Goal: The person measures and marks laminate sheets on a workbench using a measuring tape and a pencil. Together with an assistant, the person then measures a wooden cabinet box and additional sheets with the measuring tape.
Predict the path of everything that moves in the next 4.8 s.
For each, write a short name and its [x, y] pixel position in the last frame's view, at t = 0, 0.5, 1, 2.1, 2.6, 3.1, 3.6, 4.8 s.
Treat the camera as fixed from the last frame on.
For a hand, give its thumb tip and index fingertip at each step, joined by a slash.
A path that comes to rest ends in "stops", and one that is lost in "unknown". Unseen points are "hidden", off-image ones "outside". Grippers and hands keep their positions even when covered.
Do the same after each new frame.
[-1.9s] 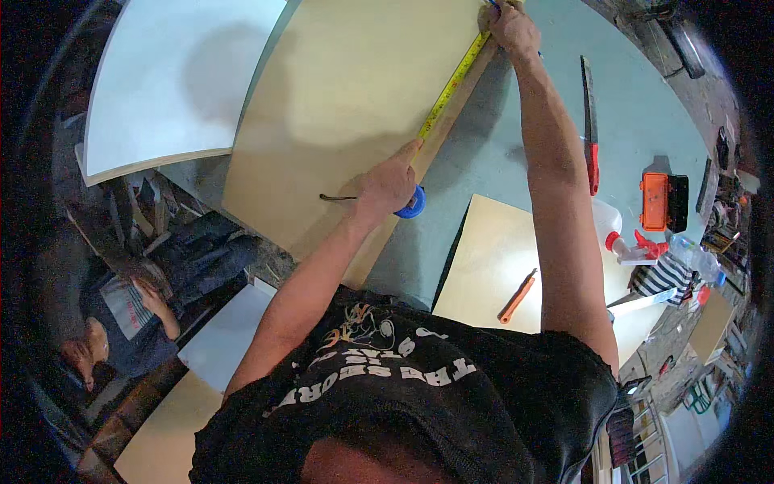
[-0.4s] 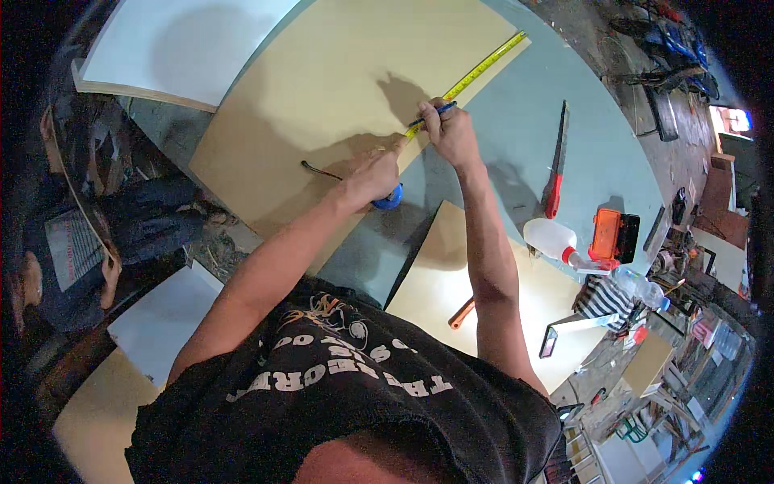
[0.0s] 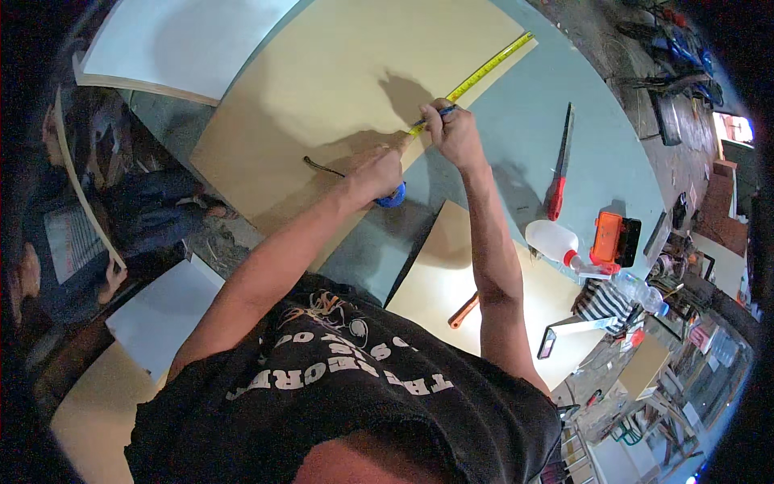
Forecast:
blue and yellow tape measure: [391, 195] [391, 195] [390, 175] [302, 77] [286, 80] [291, 69] [285, 61] [278, 69]
blue pencil: [435, 115] [435, 111] [481, 170] [378, 176] [389, 179] [395, 179] [395, 176] [390, 174]
left hand: [397, 164]/[400, 145] [397, 167]/[394, 163] [392, 145]/[401, 124] [298, 60]/[306, 53] [284, 58]/[287, 52] [292, 52]/[299, 46] [288, 40]/[307, 18] [281, 51]/[298, 29]
right hand: [425, 107]/[429, 115] [425, 106]/[429, 113] [508, 162]/[482, 159] [371, 186]/[391, 158] [374, 187]/[401, 161] [380, 187]/[407, 162] [379, 185]/[406, 160] [373, 185]/[402, 158]

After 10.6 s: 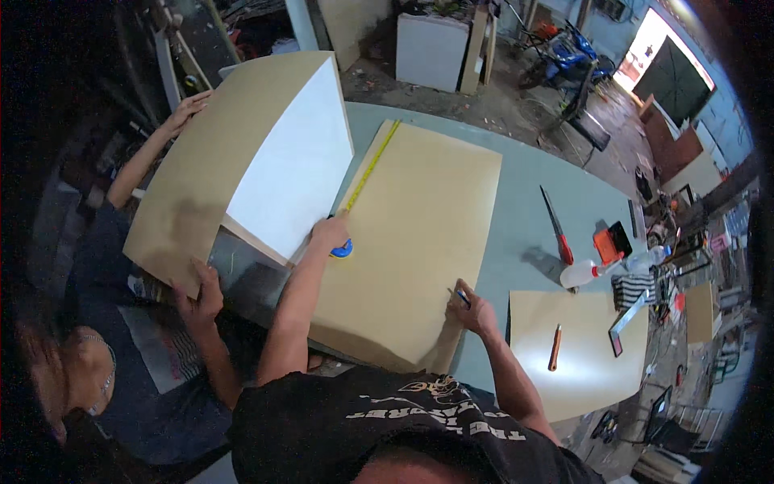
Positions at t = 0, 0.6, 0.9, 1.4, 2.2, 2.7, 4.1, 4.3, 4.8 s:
blue and yellow tape measure: [342, 248] [337, 245] [340, 239] [338, 237] [356, 252] [354, 259] [359, 253] [362, 250] [356, 249]
blue pencil: [462, 296] [460, 296] [459, 297] [458, 294] [432, 237] [302, 80] [429, 152] [485, 301] [489, 299]
right hand: [456, 306]/[463, 281] [454, 307]/[462, 282] [452, 307]/[462, 283] [451, 305]/[460, 280] [428, 240]/[426, 212] [319, 83]/[305, 79] [412, 159]/[409, 156] [475, 294]/[475, 286] [483, 291]/[483, 283]

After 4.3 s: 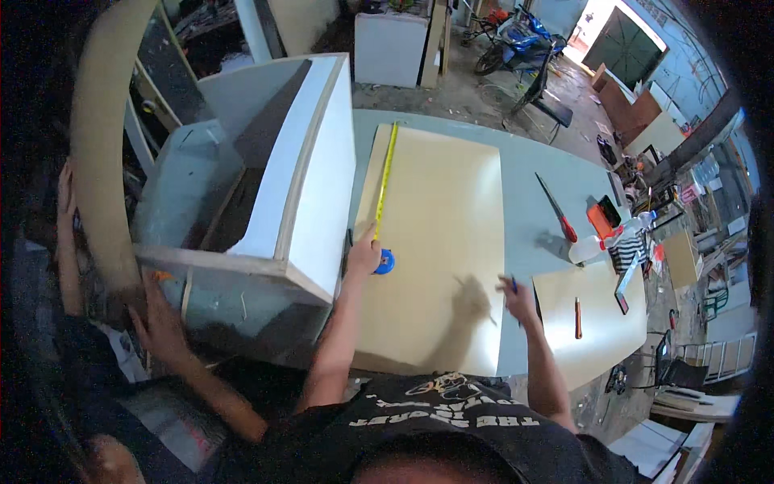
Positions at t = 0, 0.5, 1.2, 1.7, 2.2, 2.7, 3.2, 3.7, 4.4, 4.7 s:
blue and yellow tape measure: [383, 261] [377, 262] [376, 272] [372, 275] [371, 277] [372, 277] [369, 279] [378, 279] [375, 286] [376, 287]
blue pencil: [514, 287] [518, 285] [391, 121] [379, 119] [380, 116] [382, 118] [384, 119] [393, 120] [383, 120] [385, 119]
left hand: [373, 242]/[372, 222] [366, 242]/[364, 225] [367, 250]/[362, 233] [363, 254]/[359, 238] [363, 257]/[360, 239] [363, 257]/[360, 239] [361, 257]/[353, 243] [361, 264]/[352, 246] stops
right hand: [504, 283]/[501, 275] [512, 278]/[509, 271] [387, 128]/[392, 118] [382, 122]/[386, 121] [380, 119]/[380, 117] [381, 121]/[383, 122] stops

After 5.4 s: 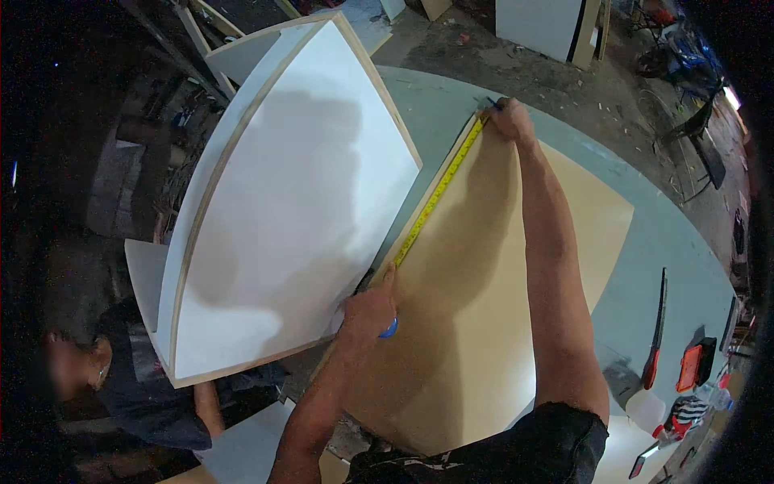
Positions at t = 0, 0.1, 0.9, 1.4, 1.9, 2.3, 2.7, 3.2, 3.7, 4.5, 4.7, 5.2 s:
blue pencil: [496, 104] [501, 105] [501, 104] [496, 114] [492, 148] [496, 148] [494, 150] [498, 144] [467, 119] [394, 228] stops
right hand: [492, 109]/[495, 108] [493, 109]/[498, 109] [496, 106]/[502, 106] [489, 121]/[498, 112] [467, 142]/[470, 129] [469, 144]/[472, 133] [475, 141]/[477, 131] [472, 144]/[474, 129] [468, 127]/[473, 117] [389, 228]/[400, 230] [390, 231]/[400, 229] [386, 231]/[393, 229]

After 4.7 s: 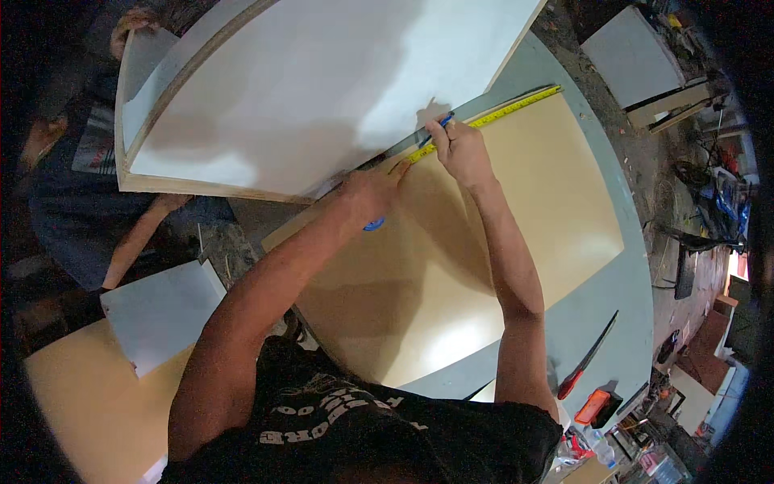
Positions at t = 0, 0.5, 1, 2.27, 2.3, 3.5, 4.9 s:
blue and yellow tape measure: [374, 223] [371, 223] [366, 228] [442, 442] [452, 449] hidden [494, 466]
blue pencil: [437, 129] [428, 126] [506, 220] hidden hidden hidden outside
large beige laminate sheet: [466, 237] [466, 237] [466, 237] [466, 237] [466, 237] [454, 234] [454, 223]
white wooden cabinet box: [302, 85] [302, 85] [302, 85] [302, 85] [302, 85] [335, 43] [353, 18]
left hand: [380, 192]/[403, 164] [389, 191]/[404, 161] [385, 198]/[407, 165] [357, 321]/[371, 289] [348, 303]/[358, 271] [329, 170]/[273, 132] [314, 191]/[309, 179]
right hand: [431, 125]/[437, 129] [425, 123]/[430, 125] [517, 206]/[500, 206] [439, 419]/[450, 409] [453, 426]/[468, 420] [419, 359]/[448, 359] [406, 366]/[433, 359]

